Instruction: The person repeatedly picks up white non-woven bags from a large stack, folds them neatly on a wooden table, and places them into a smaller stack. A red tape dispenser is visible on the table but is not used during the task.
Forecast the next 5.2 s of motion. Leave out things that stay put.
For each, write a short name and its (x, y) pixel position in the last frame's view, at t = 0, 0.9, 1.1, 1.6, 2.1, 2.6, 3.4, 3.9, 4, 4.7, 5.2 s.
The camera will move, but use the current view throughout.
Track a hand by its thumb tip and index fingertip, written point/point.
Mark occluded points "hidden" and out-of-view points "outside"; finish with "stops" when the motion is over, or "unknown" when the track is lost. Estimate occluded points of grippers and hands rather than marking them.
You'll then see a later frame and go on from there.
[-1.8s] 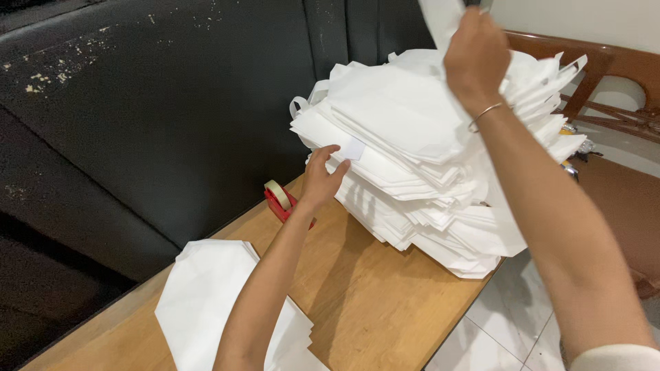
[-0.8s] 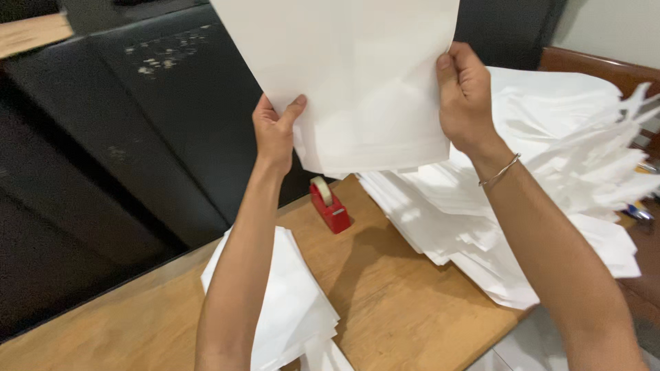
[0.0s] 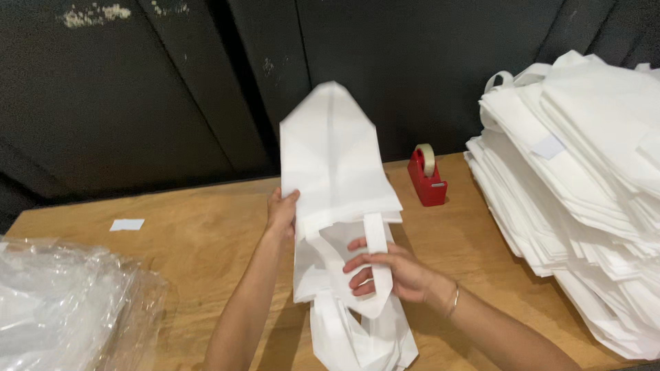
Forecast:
white non-woven bag: (335, 170) (342, 235) (345, 238) (348, 231) stops
white non-woven bag: (608, 108) (608, 108) (608, 108) (608, 108) (608, 108) (608, 108) (651, 112) outside outside (622, 110) outside
left hand: (302, 193)/(286, 189) (302, 257)/(302, 245) (302, 260)/(301, 257) (334, 231)/(318, 206) (340, 238)/(328, 219) (387, 185)/(377, 173) (476, 200)/(471, 191) (492, 187)/(491, 177) (495, 185)/(494, 176) (485, 196)/(484, 188) (481, 182)/(479, 174)
right hand: (366, 262)/(351, 251) (386, 358)/(379, 327) (413, 322)/(394, 318) (345, 230)/(355, 209) (340, 247)/(349, 221) (470, 167)/(486, 145) (632, 156)/(629, 157) outside outside (622, 142)/(625, 150) outside

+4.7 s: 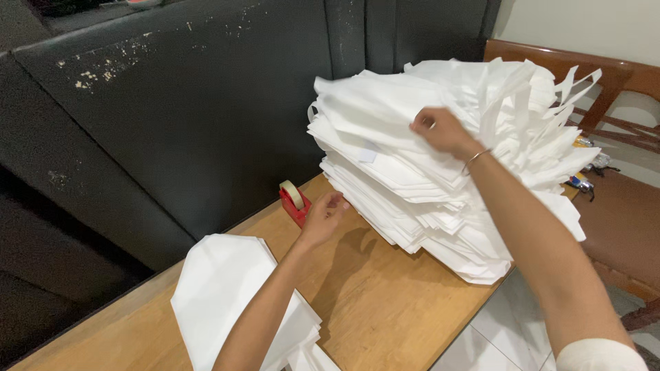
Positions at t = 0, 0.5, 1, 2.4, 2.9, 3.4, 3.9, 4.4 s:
white non-woven bag: (397, 108) (448, 55) (316, 104) (241, 308) (240, 308) (247, 312) stops
left hand: (346, 208)/(344, 201) (337, 197)/(334, 190) (271, 142)/(280, 127) (201, 338)/(186, 323) (211, 329)/(182, 326) (236, 326)/(213, 307) (273, 260)/(260, 236) (337, 221)/(330, 202)
right hand: (410, 129)/(415, 134) (481, 34)/(483, 41) (408, 84)/(415, 85) unknown

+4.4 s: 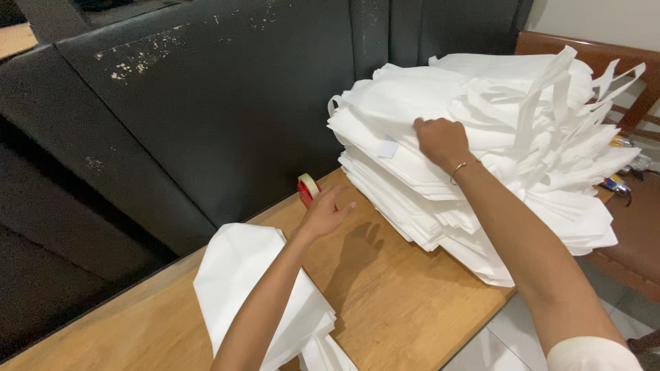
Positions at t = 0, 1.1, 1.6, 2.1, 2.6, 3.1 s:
white non-woven bag: (418, 103) (329, 105) (237, 225) (255, 290) (261, 289) (268, 295)
left hand: (354, 213)/(349, 194) (269, 109)/(263, 98) (206, 248)/(191, 240) (224, 318)/(208, 303) (245, 287)/(224, 273) (252, 251)/(244, 244)
right hand: (424, 135)/(426, 137) (444, 72)/(396, 77) (309, 291)/(286, 278) outside/(324, 342) (278, 293)/(278, 275) (266, 272)/(267, 265)

